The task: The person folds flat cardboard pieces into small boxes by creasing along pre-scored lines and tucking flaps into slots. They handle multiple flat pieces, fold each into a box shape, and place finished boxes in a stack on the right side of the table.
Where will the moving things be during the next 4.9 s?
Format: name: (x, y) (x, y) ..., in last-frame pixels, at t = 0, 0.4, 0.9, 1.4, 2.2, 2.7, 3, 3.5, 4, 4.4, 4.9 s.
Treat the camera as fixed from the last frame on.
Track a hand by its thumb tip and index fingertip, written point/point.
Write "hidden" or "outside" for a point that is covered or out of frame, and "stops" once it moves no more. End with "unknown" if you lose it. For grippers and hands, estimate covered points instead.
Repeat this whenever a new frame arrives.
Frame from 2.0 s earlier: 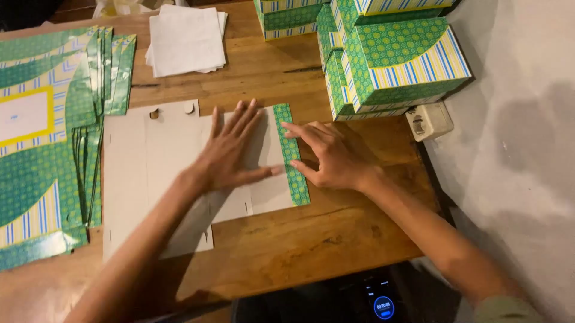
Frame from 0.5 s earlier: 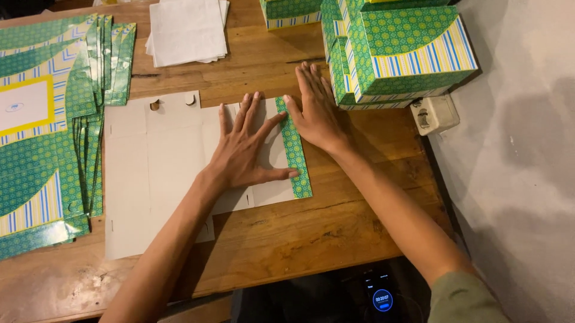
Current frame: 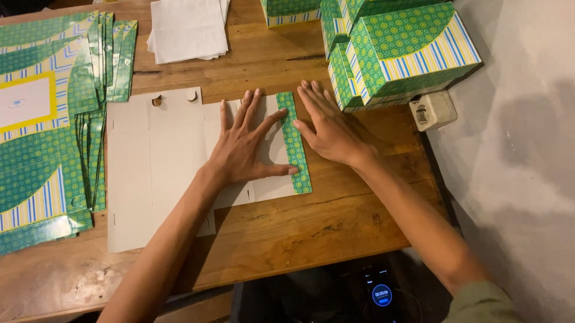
green patterned cardboard box blank: (204, 159) (204, 159) (204, 160) (204, 159) (202, 161) (203, 161) (203, 160) (203, 159) (208, 172) (171, 117) (192, 140)
left hand: (297, 175)/(285, 111) (297, 177)/(286, 111) (295, 184)/(284, 111) (295, 185)/(283, 111) (295, 186)/(284, 112) (294, 185)/(285, 112) (295, 183)/(281, 105) (242, 123)/(233, 77) (105, 112)/(132, 106) outside/(51, 76) (38, 99)/(68, 80)
right hand: (292, 122)/(296, 88) (303, 169)/(311, 125) (305, 174)/(309, 133) (289, 117)/(293, 89) (297, 148)/(297, 115) (302, 167)/(297, 135) (294, 135)/(289, 107) (312, 133)/(299, 144) (339, 175)/(317, 121) (323, 114)/(332, 123) (301, 122)/(305, 115)

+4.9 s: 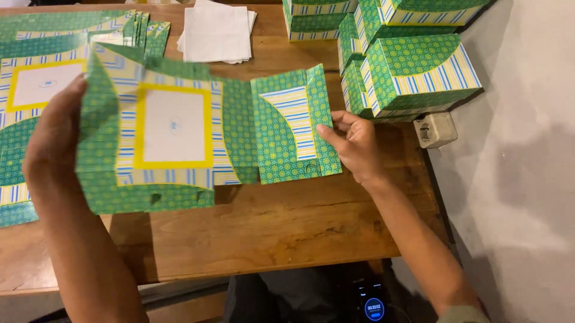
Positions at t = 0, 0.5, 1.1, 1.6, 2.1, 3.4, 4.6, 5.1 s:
green patterned cardboard box blank: (214, 133) (226, 145) (233, 146) (229, 147) (227, 148) stops
left hand: (82, 80)/(107, 67) (228, 131)/(219, 94) (277, 159)/(257, 109) (313, 184)/(309, 135) (312, 189)/(308, 136) stops
right hand: (317, 126)/(320, 121) (317, 142)/(324, 129) (323, 136)/(312, 130) (315, 143)/(309, 134) (312, 115)/(315, 102) (319, 189)/(315, 157) (302, 141)/(305, 111) (304, 192)/(305, 156)

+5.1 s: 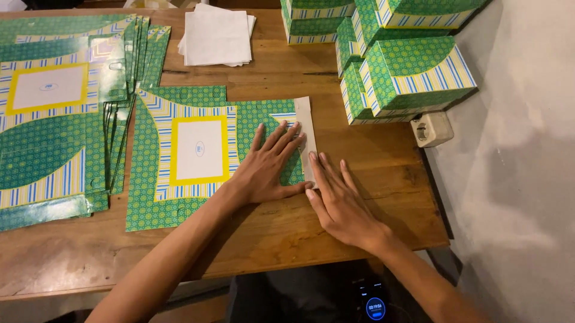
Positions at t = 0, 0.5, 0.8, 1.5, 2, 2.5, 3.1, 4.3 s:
green patterned cardboard box blank: (228, 149) (228, 149) (227, 147) (251, 129) (253, 123) (241, 120) (243, 130) (240, 134)
left hand: (310, 186)/(305, 136) (310, 186)/(304, 136) (310, 186)/(297, 128) (240, 123)/(245, 144) (124, 75)/(199, 64) (157, 72)/(199, 78) (243, 173)/(240, 149) (285, 211)/(268, 131)
right hand: (307, 191)/(307, 156) (307, 151)/(306, 122) (294, 124)/(303, 96) (338, 108)/(338, 90) (365, 203)/(329, 194) (275, 211)/(253, 221) (263, 219)/(251, 211) (288, 216)/(266, 170)

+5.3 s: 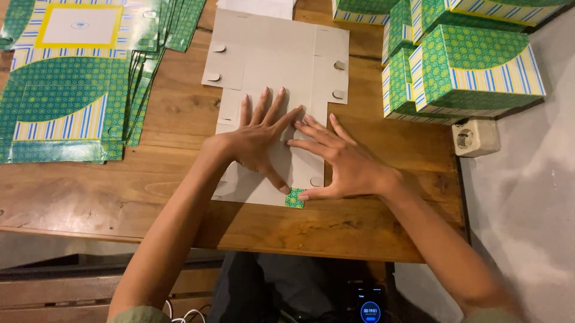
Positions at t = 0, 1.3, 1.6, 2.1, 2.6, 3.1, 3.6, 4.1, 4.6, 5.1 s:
green patterned cardboard box blank: (274, 106) (275, 105) (275, 105) (276, 106) (275, 104) (275, 106) (277, 107) (278, 107) (275, 106) (287, 107)
left hand: (291, 199)/(302, 105) (292, 198)/(302, 105) (291, 199)/(301, 105) (290, 198)/(302, 106) (292, 199)/(302, 106) (291, 199)/(301, 105) (291, 183)/(296, 102) (215, 222)/(190, 193) (215, 220)/(205, 197) (264, 218)/(264, 201)
right hand: (298, 203)/(288, 145) (299, 195)/(288, 144) (296, 205)/(287, 144) (292, 216)/(285, 143) (300, 193)/(287, 145) (300, 197)/(286, 145) (295, 212)/(285, 145) (302, 197)/(285, 142) (307, 187)/(266, 177) (290, 179)/(283, 167)

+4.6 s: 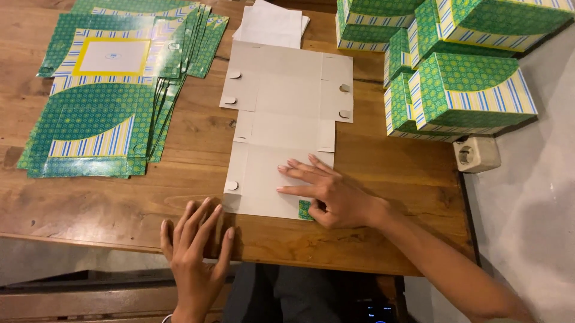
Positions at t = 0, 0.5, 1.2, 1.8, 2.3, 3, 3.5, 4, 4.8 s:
green patterned cardboard box blank: (286, 126) (297, 126) stops
left hand: (230, 231)/(221, 209) (276, 229)/(276, 213) (277, 211)/(282, 148) (271, 212)/(280, 151) (273, 231)/(285, 150) (269, 209)/(282, 152) (275, 234)/(287, 151) (272, 208)/(282, 145) (271, 218)/(282, 148)
right hand: (316, 201)/(278, 191) (300, 192)/(293, 182) (277, 208)/(284, 165) stops

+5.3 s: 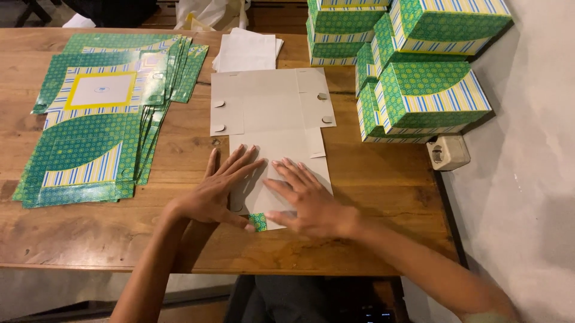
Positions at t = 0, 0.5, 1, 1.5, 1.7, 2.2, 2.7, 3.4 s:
left hand: (255, 237)/(262, 163) (239, 226)/(263, 210) (242, 218)/(241, 212) (249, 210)/(246, 198) (265, 207)/(274, 205) (315, 203)/(280, 204) (304, 202)/(281, 193) (304, 203)/(283, 195)
right hand: (267, 218)/(264, 182) (328, 213)/(313, 214) (331, 203)/(337, 200) (323, 204)/(344, 199) (313, 207)/(335, 201) (317, 194)/(323, 192) (315, 195)/(323, 181) (313, 209)/(319, 182)

